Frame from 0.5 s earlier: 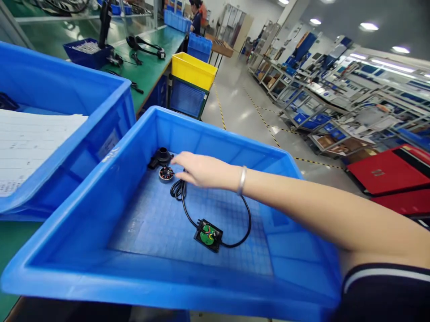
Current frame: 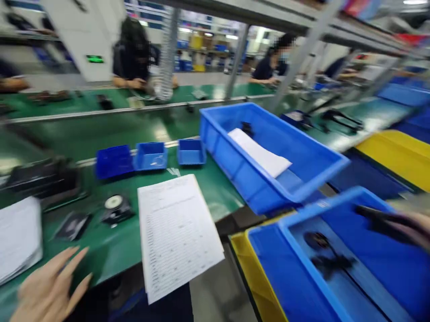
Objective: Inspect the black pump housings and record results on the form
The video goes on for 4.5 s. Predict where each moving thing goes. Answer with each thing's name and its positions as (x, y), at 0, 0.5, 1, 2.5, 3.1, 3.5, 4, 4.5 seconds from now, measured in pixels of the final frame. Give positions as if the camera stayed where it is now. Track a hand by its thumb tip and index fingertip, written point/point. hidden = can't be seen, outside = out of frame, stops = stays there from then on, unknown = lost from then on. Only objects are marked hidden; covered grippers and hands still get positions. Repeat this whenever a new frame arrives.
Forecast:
black pump cover with nozzles: (260, 243) (173, 250) (83, 258) stops
thin translucent O-ring: (157, 162) (157, 162) (157, 162) (104, 206) (108, 207) stops

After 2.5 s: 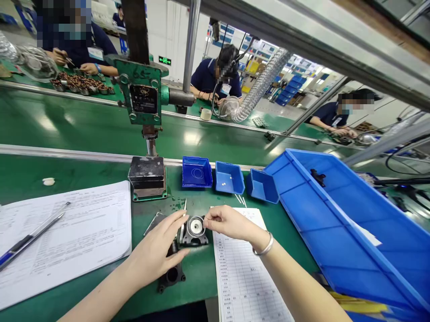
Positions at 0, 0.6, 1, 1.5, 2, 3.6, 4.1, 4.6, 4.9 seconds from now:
thin white shaft pin: hidden hidden hidden hidden hidden (266, 213) (249, 240) (206, 271) (198, 269)
small white washer: (224, 184) (224, 184) (224, 184) (224, 184) (224, 184) hidden (226, 261) (201, 273) (192, 268)
left hand: (184, 247)/(189, 217) (182, 257)/(195, 233) (179, 256)/(196, 236) (179, 260)/(198, 234) (183, 258)/(197, 235) (248, 182)/(245, 176) (225, 240)/(222, 239) (200, 270)/(200, 266) (189, 266)/(192, 259)
right hand: (204, 224)/(207, 231) (205, 222)/(209, 228) (212, 222)/(199, 220) (221, 221)/(205, 222) (219, 242)/(205, 233) (263, 214)/(255, 216) (254, 241)/(251, 250) (214, 272)/(215, 281) (209, 277)/(210, 279)

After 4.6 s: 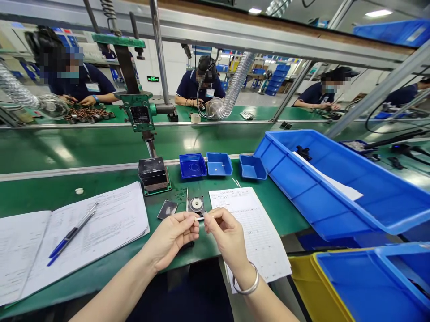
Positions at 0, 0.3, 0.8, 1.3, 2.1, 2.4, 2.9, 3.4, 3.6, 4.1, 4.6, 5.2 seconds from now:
black pump cover with nozzles: (183, 242) (183, 242) (183, 242) (183, 242) (183, 237) (181, 239) (174, 234) (176, 234) (174, 234) (175, 234) (174, 231) (177, 225)
thin white shaft pin: (201, 218) (195, 218) (191, 222) (194, 229) (203, 225) (204, 228) (188, 238) (184, 241) (181, 243) (180, 241) (179, 239) hidden
small white washer: (198, 219) (191, 218) (189, 221) (194, 228) (202, 223) (203, 226) (186, 235) (182, 239) (179, 242) (179, 239) (178, 237) hidden
left hand: (196, 216)/(198, 219) (188, 215)/(193, 216) (189, 217)/(192, 220) (192, 224)/(191, 224) (186, 250)/(184, 222) (186, 246)/(184, 223) (166, 222)/(178, 217) (164, 222)/(175, 214) (161, 220)/(174, 212) (161, 221)/(174, 213) (166, 227)/(177, 217) (178, 231)/(179, 207)
right hand: (206, 216)/(208, 223) (202, 219)/(205, 223) (195, 228)/(194, 233) (198, 232)/(197, 239) (206, 227)/(204, 234) (207, 231)/(205, 238) (192, 241)/(188, 245) (188, 243)/(186, 251) (187, 246)/(184, 254) (185, 247)/(183, 250) (186, 249)/(181, 247) (188, 239)/(188, 228)

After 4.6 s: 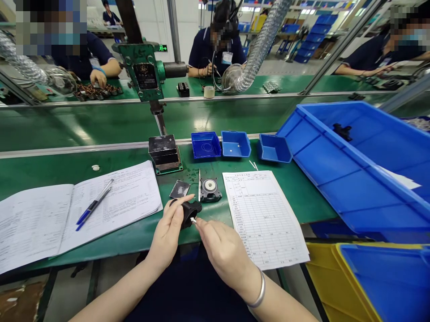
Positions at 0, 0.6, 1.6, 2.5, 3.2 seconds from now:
black pump cover with nozzles: (188, 212) (191, 206) (247, 199) (202, 206) (200, 214)
black pump housing with white impeller: (210, 189) (210, 189) (213, 195) (196, 222) (191, 223)
thin white shaft pin: (193, 220) hidden (240, 209) hidden hidden
left hand: (180, 207)/(190, 198) (192, 213)/(193, 189) (212, 207)/(218, 178) (201, 237)/(189, 195) (202, 235)/(191, 194)
right hand: (201, 230)/(196, 228) (203, 221)/(203, 210) (258, 193)/(242, 191) (200, 219)/(201, 199) (200, 222)/(196, 208)

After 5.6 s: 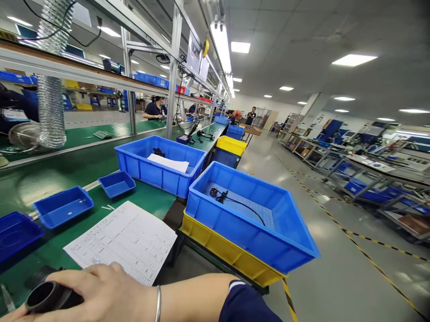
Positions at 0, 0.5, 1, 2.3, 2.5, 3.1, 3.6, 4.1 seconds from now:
black pump cover with nozzles: hidden (170, 208) (196, 194) outside outside outside outside outside
black pump housing with white impeller: hidden (165, 225) (190, 208) outside outside outside outside outside

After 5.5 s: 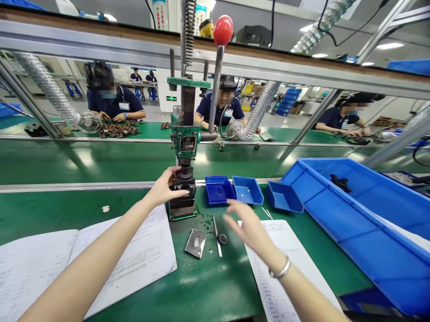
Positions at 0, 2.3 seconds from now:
black pump cover with nozzles: (183, 176) (394, 280)
black pump housing with white impeller: (183, 190) (389, 310)
left hand: (188, 192)/(181, 170) (378, 304)/(350, 247)
right hand: (227, 217)/(228, 214) outside

